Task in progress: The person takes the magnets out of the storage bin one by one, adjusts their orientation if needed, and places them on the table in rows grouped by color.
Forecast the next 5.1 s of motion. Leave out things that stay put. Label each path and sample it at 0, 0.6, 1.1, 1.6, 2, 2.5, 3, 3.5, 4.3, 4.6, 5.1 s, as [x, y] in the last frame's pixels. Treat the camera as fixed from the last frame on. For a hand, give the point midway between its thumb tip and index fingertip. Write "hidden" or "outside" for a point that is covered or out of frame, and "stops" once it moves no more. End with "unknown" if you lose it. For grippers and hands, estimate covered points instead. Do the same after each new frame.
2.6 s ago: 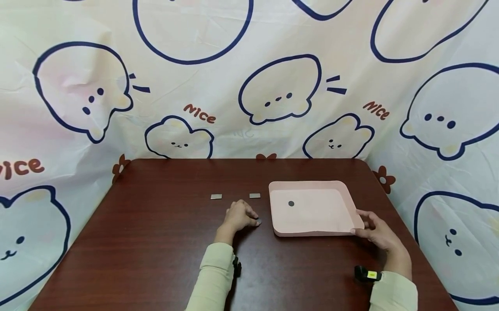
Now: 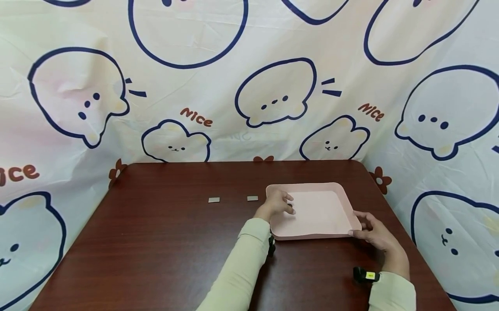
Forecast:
small round gray magnet: [290, 205] [293, 205] [292, 206] [293, 205] [297, 202] [297, 202] [292, 206] [276, 210] [252, 216] [238, 216] [221, 222]
left hand: [289, 207] [288, 206] [288, 207] [288, 207] [292, 205] [293, 204] [288, 208] [271, 211] [247, 217] [234, 218] [216, 223]

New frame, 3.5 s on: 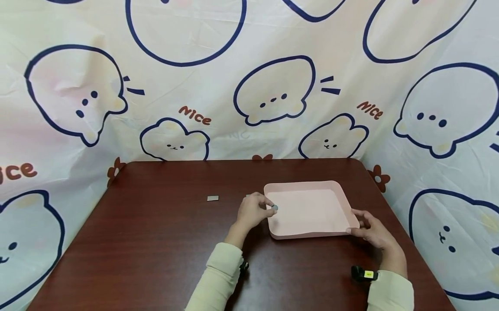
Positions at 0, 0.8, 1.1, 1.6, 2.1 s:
small round gray magnet: [274, 208] [250, 214] [237, 214] [220, 220] [209, 225]
left hand: [270, 209] [246, 216] [233, 216] [215, 221] [203, 226]

